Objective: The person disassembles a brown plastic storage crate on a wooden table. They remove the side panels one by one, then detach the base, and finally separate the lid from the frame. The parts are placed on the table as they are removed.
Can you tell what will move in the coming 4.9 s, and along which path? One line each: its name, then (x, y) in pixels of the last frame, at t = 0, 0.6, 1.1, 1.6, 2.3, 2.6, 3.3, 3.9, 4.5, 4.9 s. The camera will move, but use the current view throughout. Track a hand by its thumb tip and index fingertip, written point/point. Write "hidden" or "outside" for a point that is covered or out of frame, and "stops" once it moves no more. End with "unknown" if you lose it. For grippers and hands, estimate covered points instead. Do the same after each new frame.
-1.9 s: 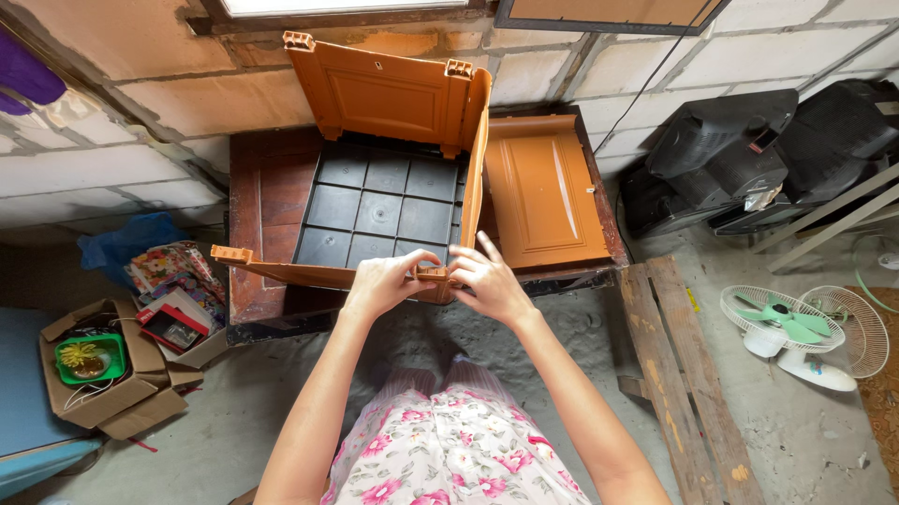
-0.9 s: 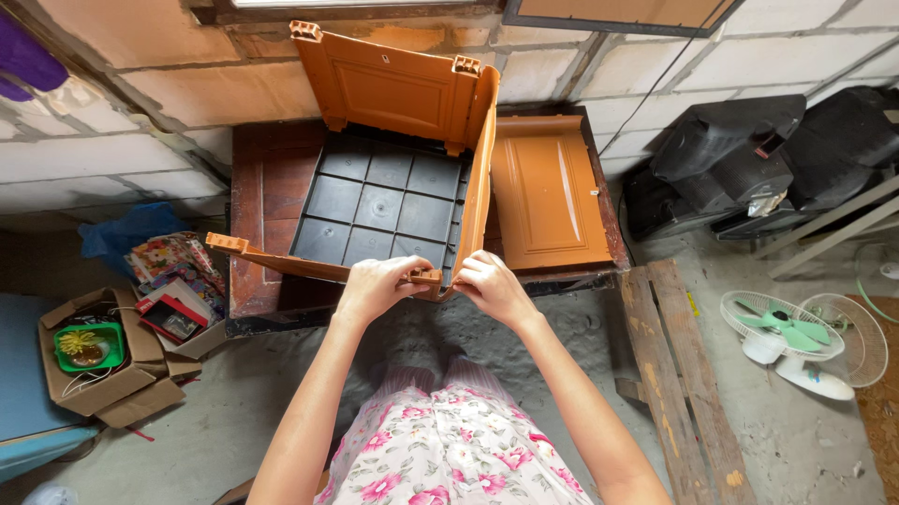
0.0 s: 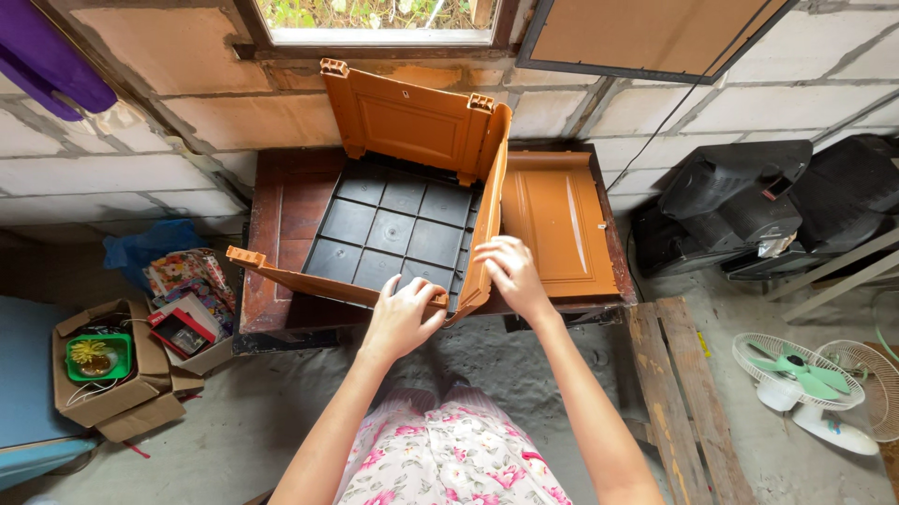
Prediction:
brown plastic crate with black base: (392, 222) (384, 218) (383, 220) (374, 227) (375, 232) (376, 229) (381, 230) (383, 220) (374, 222) (373, 221)
brown plastic panel with curved ends: (487, 217) (483, 218) (481, 217) (471, 237) (438, 285) (437, 282) (423, 289) (395, 290) (403, 288) (375, 291)
left hand: (444, 312)/(440, 294) (467, 318)/(444, 288) (458, 308)/(442, 299) (420, 331)/(410, 323) (368, 350)/(358, 312) (363, 340)/(344, 297) (354, 320)/(334, 306) (314, 298)/(298, 274) (356, 297)/(351, 294) (323, 282)/(314, 276)
right hand: (488, 262)/(480, 263) (496, 243)/(491, 232) (489, 242)/(485, 233) (466, 269)/(469, 258) (424, 304)/(432, 292) (467, 264)/(467, 237) (507, 242)/(516, 226) (490, 273)/(500, 259) (492, 251)/(498, 227) (483, 267)/(477, 257)

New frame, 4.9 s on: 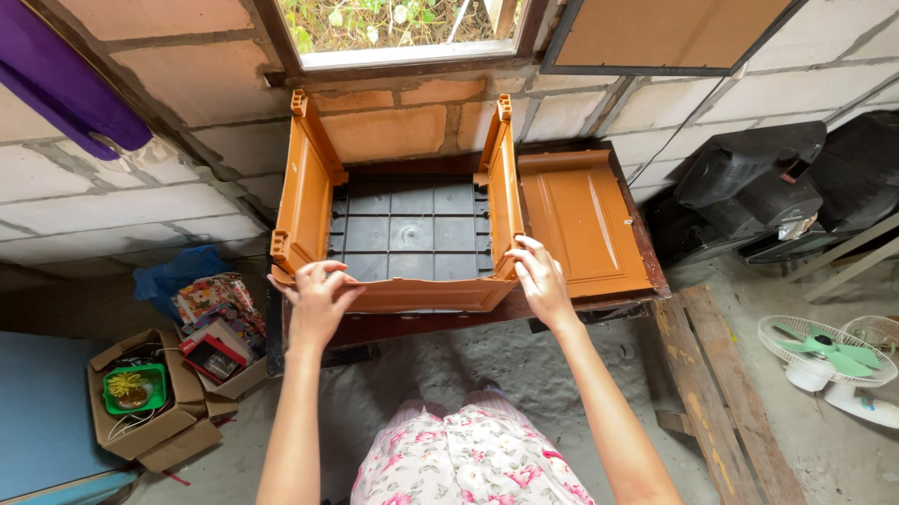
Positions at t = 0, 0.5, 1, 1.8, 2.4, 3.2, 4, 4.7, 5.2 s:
brown plastic crate with black base: (407, 229) (414, 231) (425, 226) (425, 226) (410, 243) (434, 243) (434, 236) stops
brown plastic panel with curved ends: (414, 296) (414, 304) (402, 293) (381, 294) (352, 300) (350, 263) (341, 224) (344, 230) (324, 245)
left hand: (363, 291)/(353, 286) (443, 300)/(432, 286) (517, 287)/(504, 282) (501, 306)/(491, 304) (464, 344)/(453, 342) (433, 353)/(414, 345) (408, 327)/(401, 312) (402, 326)/(401, 315) (366, 325)/(369, 318)
right hand: (518, 265)/(510, 255) (532, 267)/(512, 260) (524, 260)/(503, 244) (509, 281)/(500, 262) (481, 320)/(476, 302) (458, 339)/(460, 321) (425, 312)/(432, 292) (422, 309)/(429, 289) (420, 306)/(427, 287)

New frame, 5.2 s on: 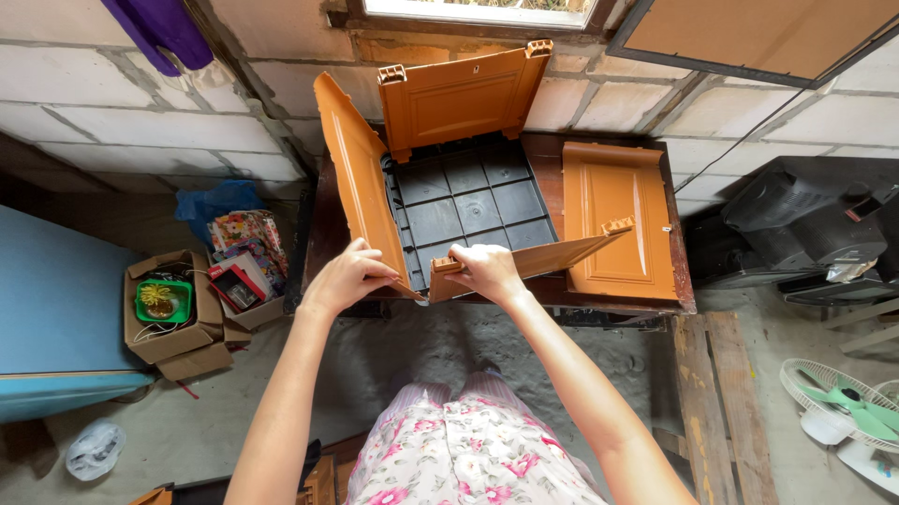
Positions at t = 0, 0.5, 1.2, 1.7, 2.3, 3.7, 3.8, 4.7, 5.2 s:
brown plastic crate with black base: (475, 205) (475, 199) (475, 196) (474, 195) (468, 194) (463, 194) (463, 195) (453, 194) (462, 193)
brown plastic panel with curved ends: (364, 194) (384, 180) (383, 175) (380, 174) (371, 178) (362, 200) (365, 211) (315, 295) (278, 367)
left hand: (391, 282)/(395, 275) (424, 287)/(419, 282) (429, 281)/(400, 226) (426, 277)/(403, 228) (385, 257)/(369, 211) (334, 260)/(337, 235) (332, 277)/(332, 250) (300, 387)/(288, 358) (235, 488)/(228, 452)
right hand: (446, 274)/(457, 255) (448, 274)/(460, 256) (448, 275)/(459, 259) (464, 274)/(468, 237) (446, 261)/(463, 255) (441, 261)/(435, 232) (439, 261)/(432, 230) (436, 271)/(426, 248) (399, 358)/(396, 337)

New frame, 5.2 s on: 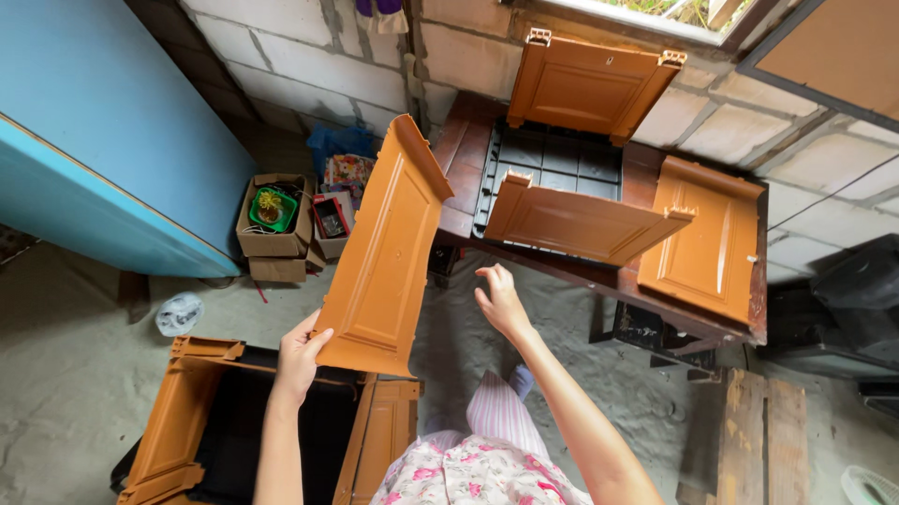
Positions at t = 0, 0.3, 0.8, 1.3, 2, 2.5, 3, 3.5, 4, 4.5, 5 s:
brown plastic panel with curved ends: (386, 252) (406, 274) (475, 276) (661, 352) (701, 383) (698, 333) (702, 304) (702, 269) (706, 267) (714, 252) (715, 252)
left hand: (329, 329)/(330, 304) (314, 362)/(320, 331) (381, 391)/(385, 351) (573, 435)/(571, 386) (636, 398)/(630, 368) (628, 333)/(625, 316) (648, 323)/(630, 303) (683, 337)/(659, 289) (670, 327)/(669, 296) (682, 294)/(666, 284) (676, 315)/(668, 305)
right hand: (476, 290)/(479, 271) (452, 317)/(461, 306) (521, 331)/(524, 320) (721, 421)/(726, 417) (776, 437)/(778, 431) (774, 371)/(770, 367) (773, 327)/(771, 320) (752, 302)/(764, 287) (732, 326)/(751, 301) (737, 337)/(745, 318) (744, 340)/(737, 333)

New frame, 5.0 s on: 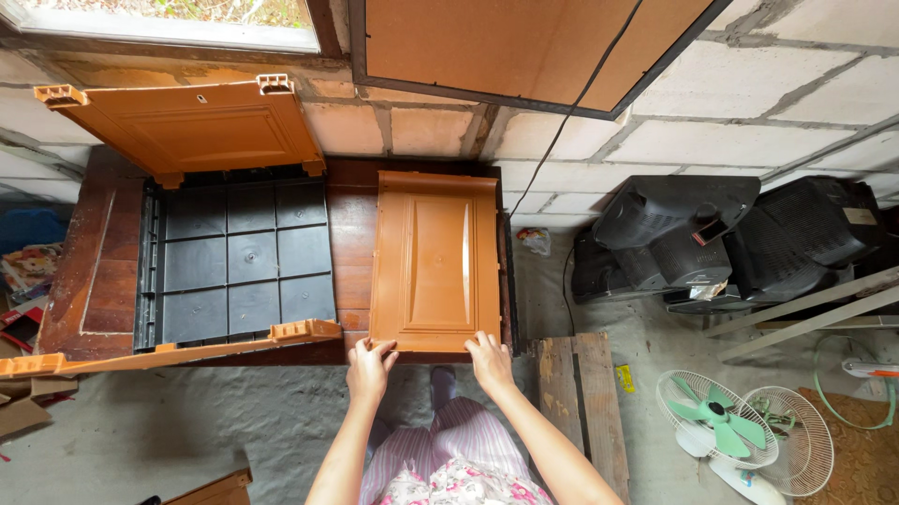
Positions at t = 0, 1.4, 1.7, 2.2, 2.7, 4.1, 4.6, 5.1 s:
brown plastic crate with black base: (237, 248) (237, 248) (237, 248) (237, 248) (237, 248) (208, 242) (173, 238) (174, 225)
brown plastic panel with curved ends: (437, 261) (429, 242) stops
left hand: (396, 354)/(391, 343) (396, 359)/(395, 320) (374, 366)/(362, 329) (264, 413)/(235, 373) (216, 372)/(178, 337) (161, 333)/(151, 337) (23, 330)/(15, 339) outside
right hand: (474, 353)/(468, 347) (455, 336)/(452, 310) (434, 341)/(430, 314) (354, 353)/(353, 318) (316, 336)/(319, 300) (275, 356)/(288, 322) (234, 369)/(247, 333) (193, 366)/(209, 343)

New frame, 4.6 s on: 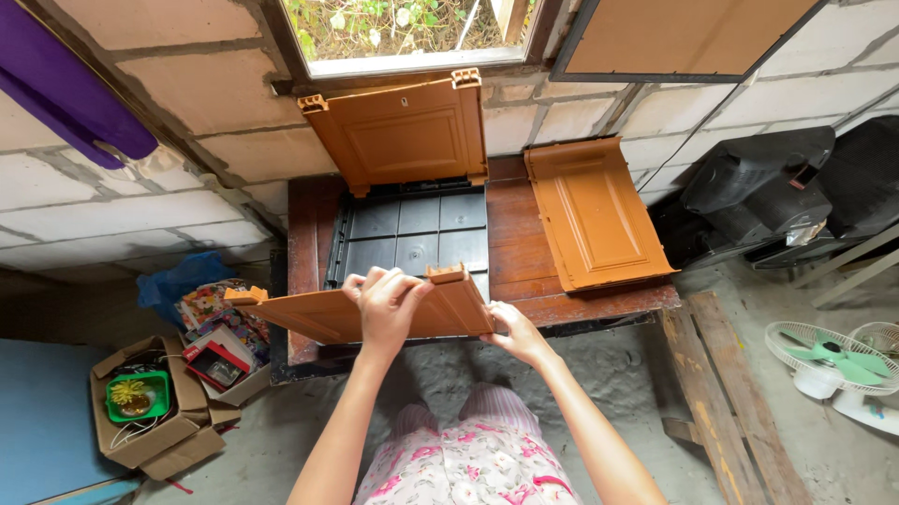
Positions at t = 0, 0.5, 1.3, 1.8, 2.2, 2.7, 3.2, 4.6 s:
brown plastic crate with black base: (410, 241) (425, 226) (461, 205) (440, 204) (428, 210) (451, 210) (474, 210) (473, 209)
left hand: (430, 282)/(420, 292) (379, 277)/(370, 289) (331, 301)/(346, 299) (377, 317)/(345, 306) (463, 303)/(436, 287) (488, 303)/(450, 287) (502, 303)/(463, 288) (507, 299)/(480, 283)
right hand: (481, 339)/(484, 309) (488, 322)/(498, 302) (514, 302)/(520, 280) (483, 305)/(490, 272) (468, 312)/(466, 268) (490, 312)/(488, 273) (510, 315)/(500, 276) (518, 306)/(510, 265)

